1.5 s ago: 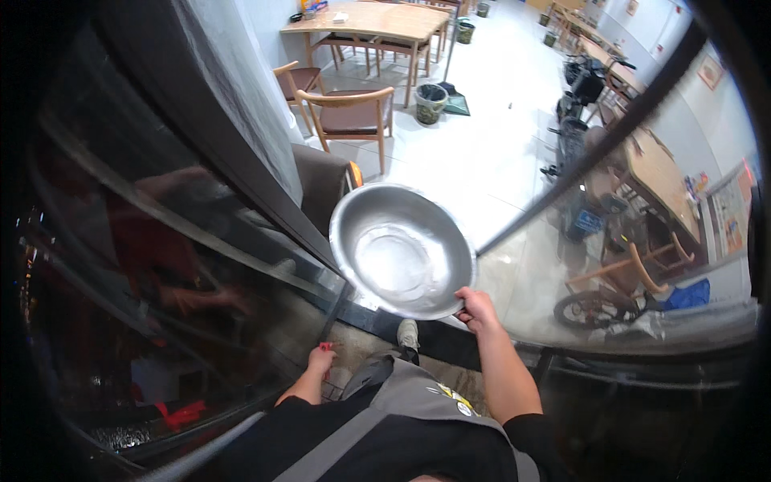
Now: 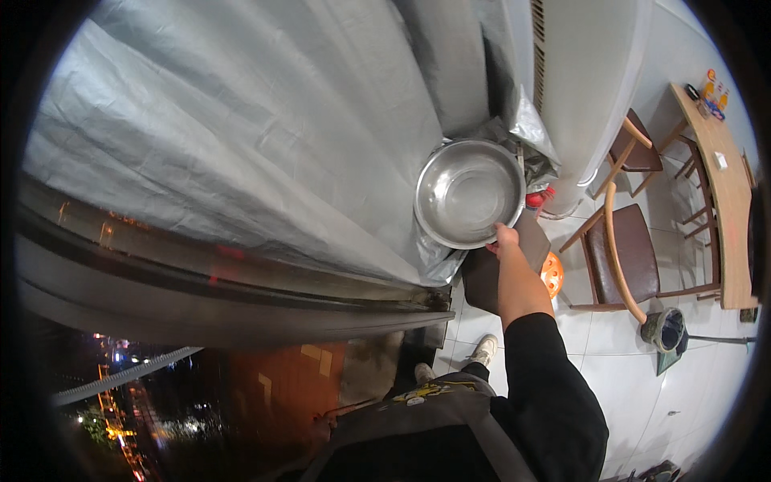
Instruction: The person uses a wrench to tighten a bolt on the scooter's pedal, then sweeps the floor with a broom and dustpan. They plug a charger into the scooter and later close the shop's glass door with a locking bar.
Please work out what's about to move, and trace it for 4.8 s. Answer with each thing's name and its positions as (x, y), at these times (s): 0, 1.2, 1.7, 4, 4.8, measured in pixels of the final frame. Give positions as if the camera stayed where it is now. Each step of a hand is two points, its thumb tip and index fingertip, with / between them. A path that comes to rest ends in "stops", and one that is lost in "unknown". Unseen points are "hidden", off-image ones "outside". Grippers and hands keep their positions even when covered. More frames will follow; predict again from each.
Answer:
red U-lock shackle: (337, 412) (324, 456) (380, 473) (259, 396) (271, 419)
red lock crossbar: hidden (322, 464) (376, 474) (262, 402) (257, 395)
metal-framed glass door: (309, 186) (309, 186) (266, 208) (221, 272) (221, 272)
left hand: (329, 416)/(331, 415) (319, 457)/(323, 456) (371, 468)/(374, 469) (254, 393)/(255, 394) (237, 434)/(239, 433)
right hand: (494, 224)/(494, 227) (167, 344)/(170, 344) (158, 235)/(163, 224) (285, 316)/(282, 300) (266, 404)/(263, 401)

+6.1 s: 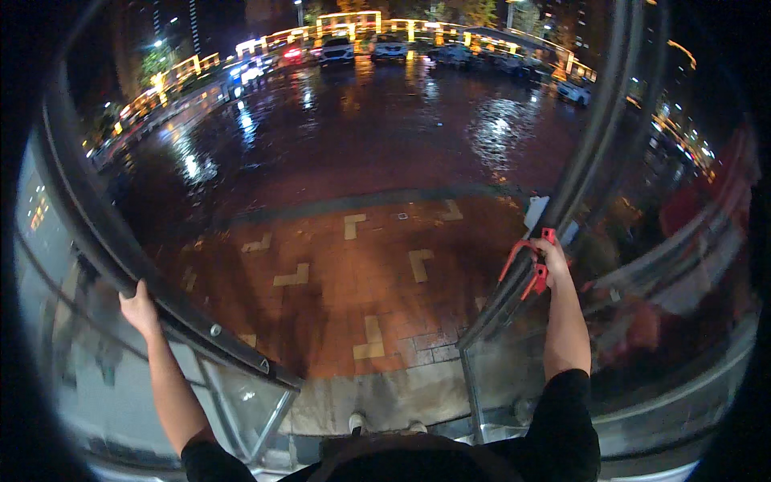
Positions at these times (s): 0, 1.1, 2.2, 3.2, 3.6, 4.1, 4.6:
red U-lock shackle: (516, 257) (334, 397) outside outside outside outside outside
red lock crossbar: (543, 260) (373, 388) outside outside outside outside outside
metal-framed glass door: (626, 289) (644, 107) hidden hidden hidden hidden hidden
left hand: (139, 281)/(132, 278) (150, 382)/(141, 369) outside outside outside outside outside
right hand: (538, 241)/(540, 234) (346, 399)/(368, 335) outside outside outside outside outside

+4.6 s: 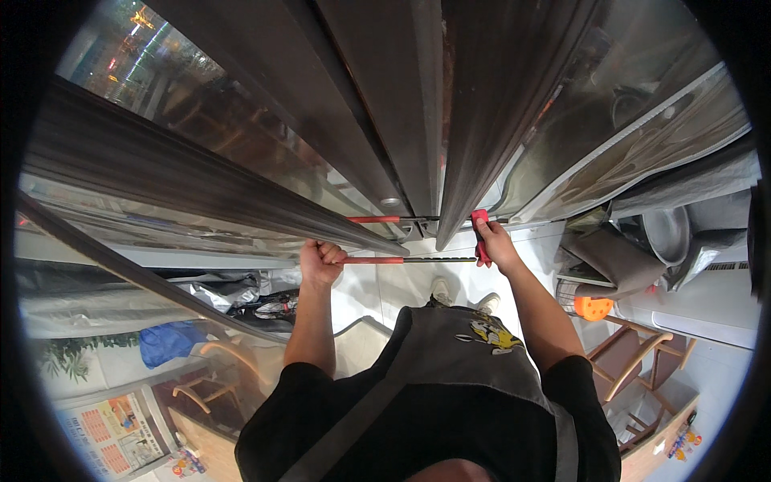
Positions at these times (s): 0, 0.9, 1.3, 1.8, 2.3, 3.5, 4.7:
red U-lock shackle: (379, 260) (386, 259) (392, 255) (393, 260) (401, 253) (397, 253) (398, 240)
red lock crossbar: (482, 237) (485, 238) (475, 235) (472, 229) (472, 226) (450, 233) (442, 236)
left hand: (319, 231)/(318, 244) (325, 227)/(328, 240) (331, 221)/(336, 231) (334, 233)/(342, 240) (337, 220)/(347, 220) (358, 230)/(364, 237) (435, 267)/(429, 270)
right hand: (479, 218)/(477, 234) (484, 217)/(481, 242) (476, 222)/(480, 240) (473, 217)/(478, 235) (479, 217)/(483, 232) (457, 220)/(463, 235) (499, 420)/(491, 420)

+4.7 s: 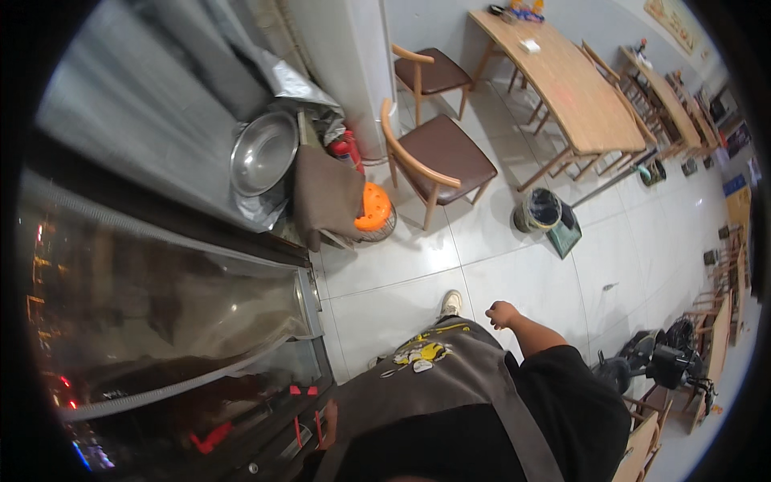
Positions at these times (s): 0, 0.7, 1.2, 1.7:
silver curtain: (163, 102) (163, 102) (130, 81) (97, 119)
left hand: (331, 395)/(336, 398) (384, 263)/(378, 269) (293, 56)/(284, 48) (208, 9)/(197, 12)
right hand: (488, 314)/(491, 320) (523, 313)/(522, 325) (517, 263)/(516, 266) (463, 254)/(462, 257)

